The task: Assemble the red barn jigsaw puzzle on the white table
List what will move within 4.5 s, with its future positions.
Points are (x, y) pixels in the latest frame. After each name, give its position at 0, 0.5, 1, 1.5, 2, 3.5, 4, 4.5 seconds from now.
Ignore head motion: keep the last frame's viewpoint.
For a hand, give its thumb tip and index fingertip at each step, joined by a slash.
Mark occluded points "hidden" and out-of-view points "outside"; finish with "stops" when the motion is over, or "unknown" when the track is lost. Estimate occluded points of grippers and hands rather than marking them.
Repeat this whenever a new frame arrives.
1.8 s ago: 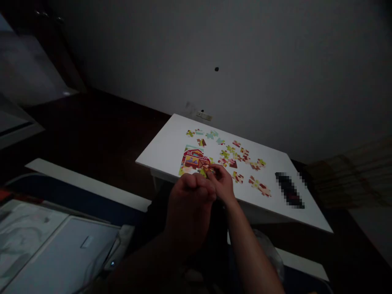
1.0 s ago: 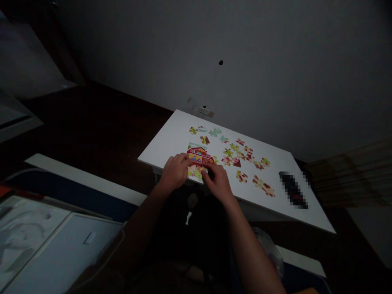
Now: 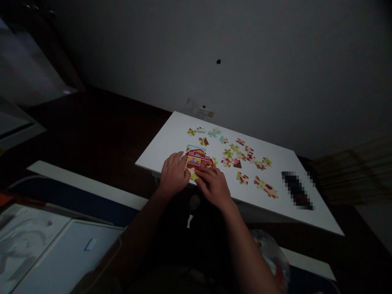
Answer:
left hand: (188, 169)/(189, 157) (188, 172)/(192, 165) (192, 188)/(193, 177) (189, 187)/(195, 176) (188, 184)/(193, 176) unknown

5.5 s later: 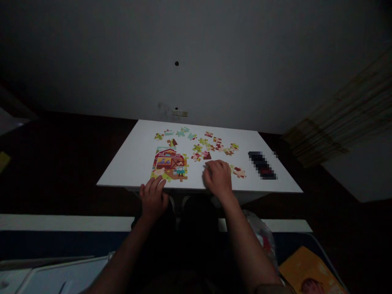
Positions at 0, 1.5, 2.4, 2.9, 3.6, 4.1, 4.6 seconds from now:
pink and brown corner puzzle piece: (206, 155) (200, 176) (182, 189) (172, 193) (158, 190) (160, 188) (159, 186)
left hand: (164, 192)/(165, 182) (163, 195)/(166, 182) (174, 208)/(174, 191) (169, 199)/(172, 191) (153, 197)/(151, 185) (153, 196)/(150, 182) (156, 198)/(150, 182)
right hand: (208, 172)/(206, 165) (202, 192)/(200, 185) (184, 204)/(180, 203) (176, 206)/(173, 194) (159, 198)/(158, 190) (158, 196)/(159, 189) (158, 194)/(158, 188)

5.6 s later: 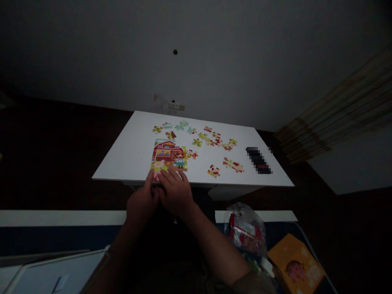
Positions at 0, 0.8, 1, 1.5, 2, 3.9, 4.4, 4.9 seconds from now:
right hand: (161, 189)/(157, 176) (161, 189)/(158, 173) (161, 190)/(157, 173) (162, 193)/(159, 176) (165, 196)/(160, 186) unknown

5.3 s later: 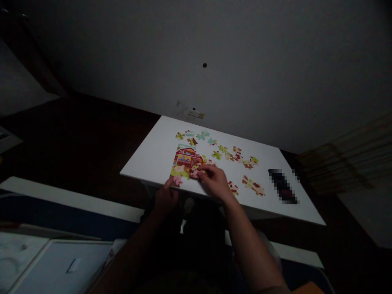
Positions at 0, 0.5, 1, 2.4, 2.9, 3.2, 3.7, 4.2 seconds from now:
pink pig edge puzzle piece: (195, 172) (182, 182) (183, 182) (183, 184) (187, 184) stops
brown and green puzzle piece: (192, 141) (192, 141) (192, 141) (192, 141) (192, 141) (190, 144) (203, 166) (207, 182)
left hand: (176, 188)/(172, 179) (175, 190)/(171, 178) (175, 189)/(170, 177) (175, 189)/(171, 178) (175, 190)/(173, 179) (174, 191)/(174, 180) (175, 190)/(173, 179) (181, 200)/(180, 182)
right hand: (202, 171)/(199, 168) (190, 184)/(186, 179) (188, 186)/(186, 180) (185, 196)/(185, 181) (193, 140)/(196, 140) (188, 141)/(192, 136) (209, 168)/(207, 163) (208, 183)/(210, 177)

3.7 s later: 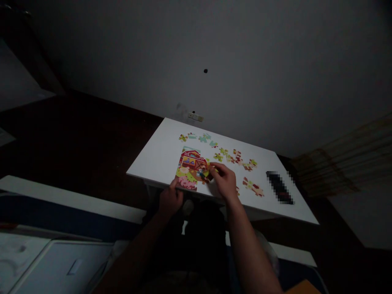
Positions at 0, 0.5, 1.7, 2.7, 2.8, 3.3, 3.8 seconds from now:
brown and green puzzle piece: (207, 167) (211, 182) (205, 184) stops
left hand: (179, 190)/(177, 179) (185, 200)/(184, 182) (193, 198)/(193, 185) (190, 195)/(189, 183) stops
right hand: (213, 169)/(211, 164) (213, 183)/(213, 178) (209, 190)/(209, 181) (199, 202)/(200, 190) stops

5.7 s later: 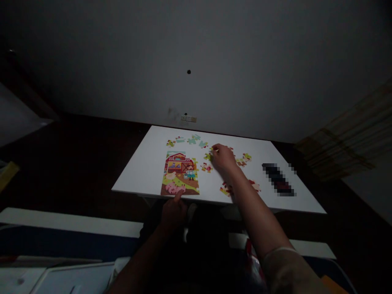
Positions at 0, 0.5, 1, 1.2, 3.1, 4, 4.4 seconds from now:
light blue sky puzzle piece: (203, 145) (202, 144) (190, 151) (189, 153) (192, 157) stops
red, cream and yellow puzzle piece: (225, 189) (225, 189) (225, 189) (225, 189) (225, 189) (223, 194) (205, 183)
left hand: (182, 203)/(182, 192) (183, 205)/(183, 193) (182, 204)/(182, 192) (181, 205)/(183, 192) (210, 222)/(217, 220) (183, 174)/(180, 162) (187, 181)/(185, 166)
right hand: (214, 151)/(213, 148) (202, 149)/(203, 140) (194, 151)/(194, 148) (192, 153)/(191, 151) (154, 286)/(161, 262) (231, 209)/(225, 197) (214, 194)/(207, 184)

